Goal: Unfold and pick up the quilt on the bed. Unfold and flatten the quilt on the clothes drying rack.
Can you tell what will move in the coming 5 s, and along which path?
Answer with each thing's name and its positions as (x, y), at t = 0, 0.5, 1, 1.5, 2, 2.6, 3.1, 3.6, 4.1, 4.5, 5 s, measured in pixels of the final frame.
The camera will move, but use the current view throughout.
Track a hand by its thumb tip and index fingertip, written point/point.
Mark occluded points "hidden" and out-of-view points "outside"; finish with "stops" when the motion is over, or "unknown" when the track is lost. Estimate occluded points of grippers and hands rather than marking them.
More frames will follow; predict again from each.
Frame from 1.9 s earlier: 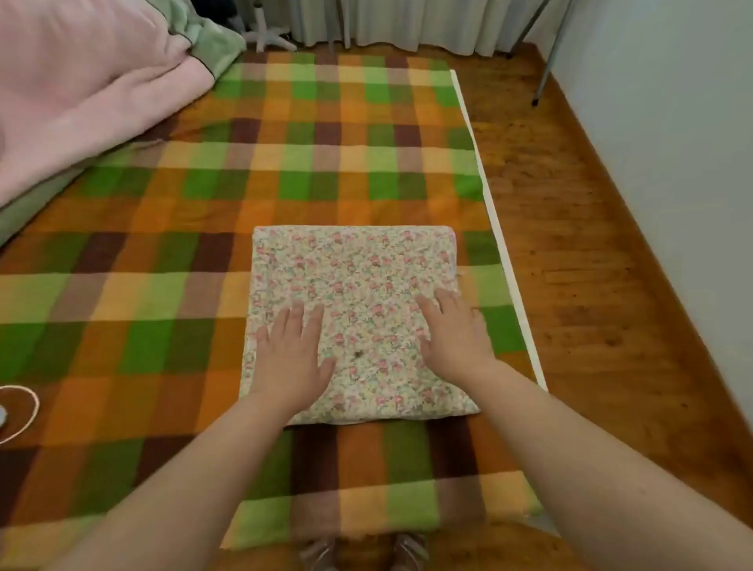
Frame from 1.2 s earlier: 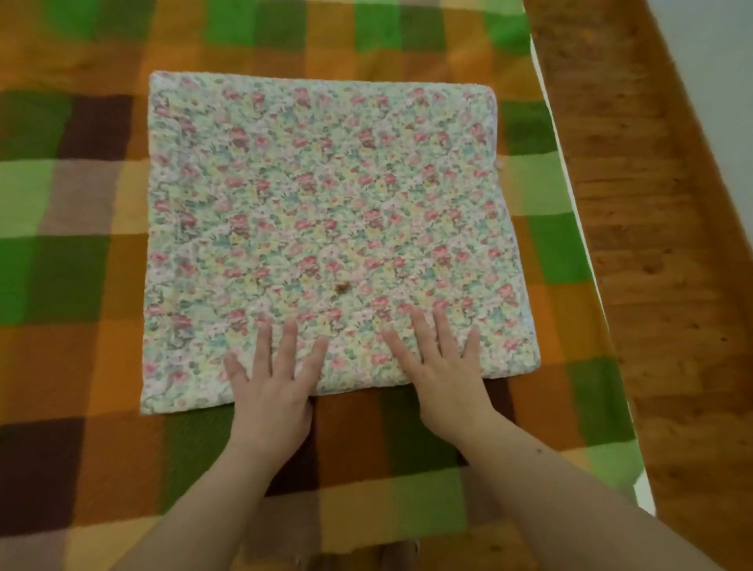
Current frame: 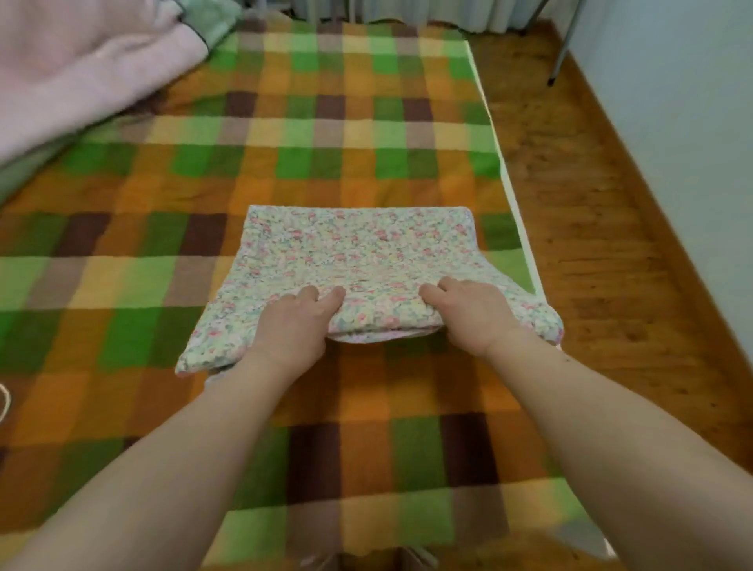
floral quilt: (367, 277) (430, 280) (708, 197) outside outside outside outside outside outside outside outside
left hand: (305, 320)/(338, 281) (320, 185)/(354, 134) (624, 21)/outside outside unknown
right hand: (457, 310)/(428, 291) (597, 165)/(556, 137) outside unknown

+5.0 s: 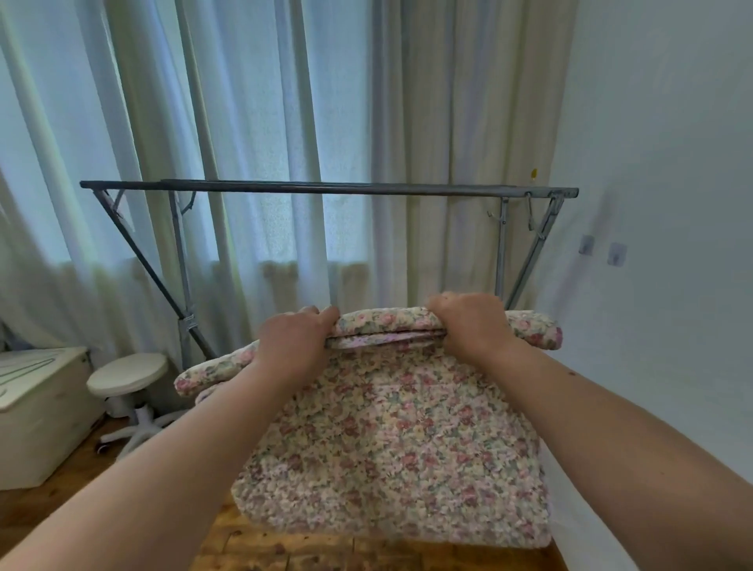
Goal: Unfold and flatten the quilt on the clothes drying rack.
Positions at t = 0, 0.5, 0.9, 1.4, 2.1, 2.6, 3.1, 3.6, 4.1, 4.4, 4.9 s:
floral quilt: (388, 430) (391, 322) (372, 306) (349, 247) (353, 245) (361, 234) (366, 209) (374, 206) (374, 222) stops
left hand: (318, 335)/(333, 314) (344, 275)/(349, 263) (330, 255)/(332, 245) (316, 213)/(317, 205) (345, 193)/(328, 186) (343, 180)/(326, 174) (341, 137)/(333, 132) (338, 146)/(340, 140) (358, 170)/(351, 167) (364, 199)/(362, 175) (363, 194)/(361, 178)
right hand: (452, 323)/(432, 310) (436, 270)/(422, 257) (407, 244)/(397, 237) (387, 212)/(383, 202) (371, 193)/(391, 187) (375, 179)/(391, 170) (383, 141)/(396, 136) (399, 140)/(399, 136) (389, 169)/(398, 173) (385, 180)/(400, 186) (397, 171)/(402, 180)

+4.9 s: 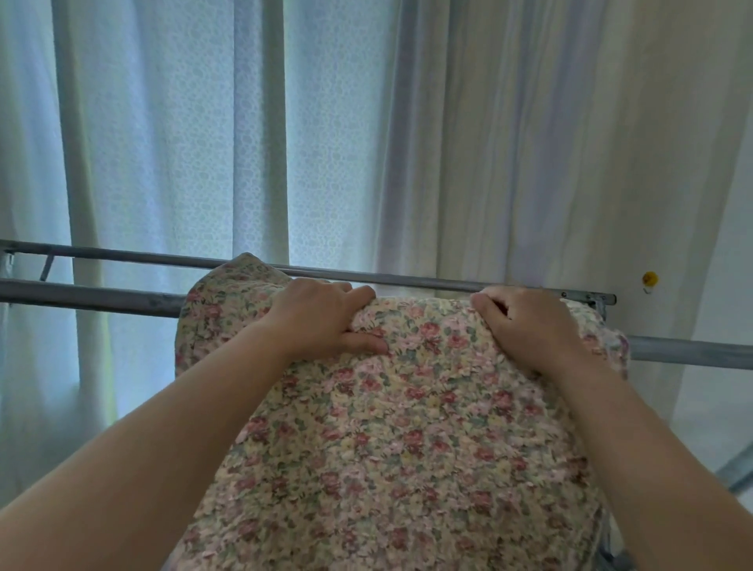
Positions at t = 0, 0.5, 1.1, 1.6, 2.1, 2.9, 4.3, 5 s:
floral quilt: (400, 433) (379, 445) (397, 445) (398, 450) (400, 379) (404, 434) (391, 471) (403, 429)
left hand: (385, 351)/(374, 291) (385, 348)/(371, 286) (314, 302)/(192, 285) (263, 271)/(180, 249) (271, 201)/(251, 196) (287, 265)/(282, 278) (249, 303)/(235, 311) (285, 265)/(265, 269)
right hand: (474, 289)/(475, 305) (557, 369)/(604, 345) (588, 340)/(587, 346) (559, 313)/(576, 314) (553, 247)/(573, 234) (547, 291)/(569, 301) (587, 364)/(622, 345) (568, 300)/(573, 301)

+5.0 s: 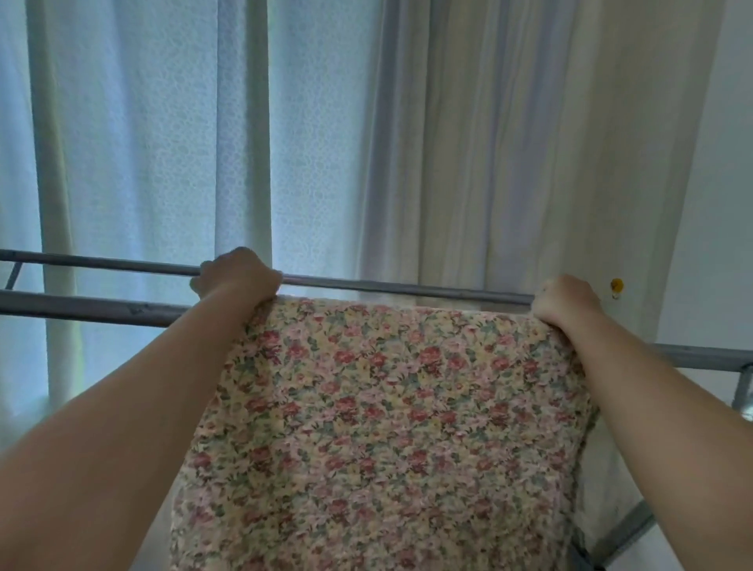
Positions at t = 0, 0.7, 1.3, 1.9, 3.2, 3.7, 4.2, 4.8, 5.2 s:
floral quilt: (388, 433) (397, 459) (389, 475) (408, 490) (392, 506) (398, 516) (395, 527) (390, 499) (392, 489)
left hand: (272, 274)/(252, 278) (262, 274)/(240, 269) (240, 369)/(239, 383) (281, 434)/(300, 405) (332, 362)/(354, 375) (354, 467)/(415, 410) (406, 420)/(447, 400) (409, 392)/(429, 368) (410, 421)/(428, 355)
right hand: (543, 306)/(547, 308) (463, 310)/(469, 314) (463, 310)/(485, 304) (470, 326)/(469, 312) (361, 494)/(395, 411) (436, 472)/(404, 436) (451, 463)/(434, 433) (433, 489)/(468, 387) (511, 437)/(488, 387)

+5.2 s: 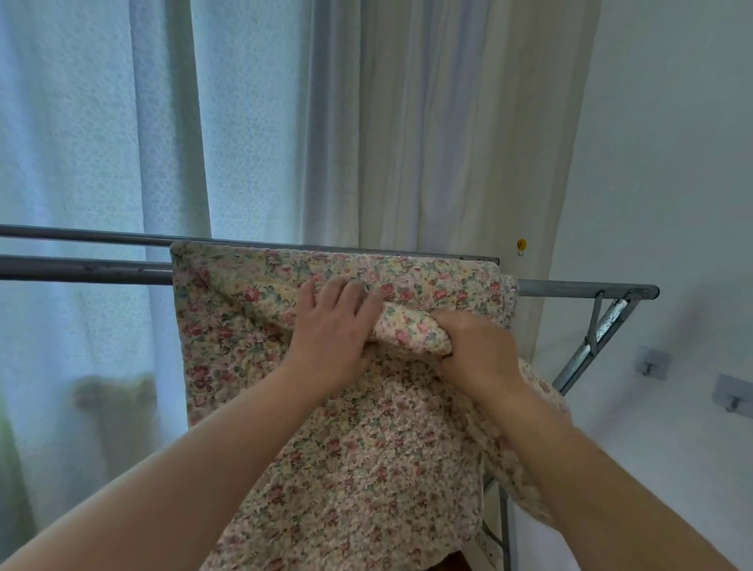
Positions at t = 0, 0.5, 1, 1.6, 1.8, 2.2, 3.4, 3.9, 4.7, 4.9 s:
floral quilt: (353, 400) (375, 376) (361, 354) (357, 359) (353, 364) (359, 361) (348, 397) (347, 408) (352, 427) (349, 423)
left hand: (365, 347)/(378, 292) (403, 284)/(413, 233) (389, 256)/(361, 248) (329, 216)/(301, 229) (303, 246)/(262, 229) (239, 272)/(174, 298) (231, 301)/(174, 316) (231, 327)/(180, 343) (227, 315)/(185, 337) (199, 255)/(171, 281)
right hand: (442, 352)/(425, 316) (464, 240)/(442, 226) (424, 219)/(435, 191) (386, 262)/(367, 216) (383, 247)/(357, 224) (386, 243)/(368, 221) (473, 285)/(499, 282) (468, 333)/(486, 312) (469, 343)/(476, 336) (486, 278)/(481, 296)

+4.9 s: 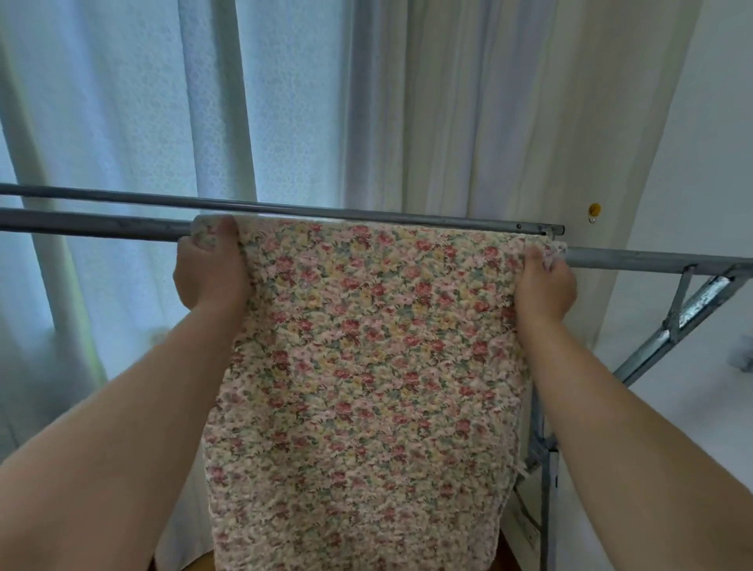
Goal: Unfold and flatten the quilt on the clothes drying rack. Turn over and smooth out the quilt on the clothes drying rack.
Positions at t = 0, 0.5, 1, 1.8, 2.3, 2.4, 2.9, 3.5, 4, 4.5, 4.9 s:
floral quilt: (367, 391) (378, 386) (383, 391) (388, 385) (385, 380) (385, 378) (382, 363) (369, 328) (374, 332) (385, 340) (376, 341)
left hand: (220, 212)/(200, 239) (227, 269)/(222, 303) (245, 313)/(230, 337) (236, 255)/(232, 287) (300, 247)/(278, 216) (332, 247)/(313, 218) (435, 243)/(417, 228) (566, 243)/(541, 234) (544, 232)/(551, 233) (471, 219)/(492, 233) (498, 261)/(480, 242)
right hand: (535, 243)/(528, 265) (529, 294)/(522, 316) (521, 340)/(530, 359) (553, 270)/(546, 289) (555, 266)/(562, 272) (553, 263)/(561, 272) (554, 261)/(545, 262) (545, 268)/(562, 208) (545, 255)/(562, 243) (544, 255)/(564, 238) (538, 241)/(541, 226)

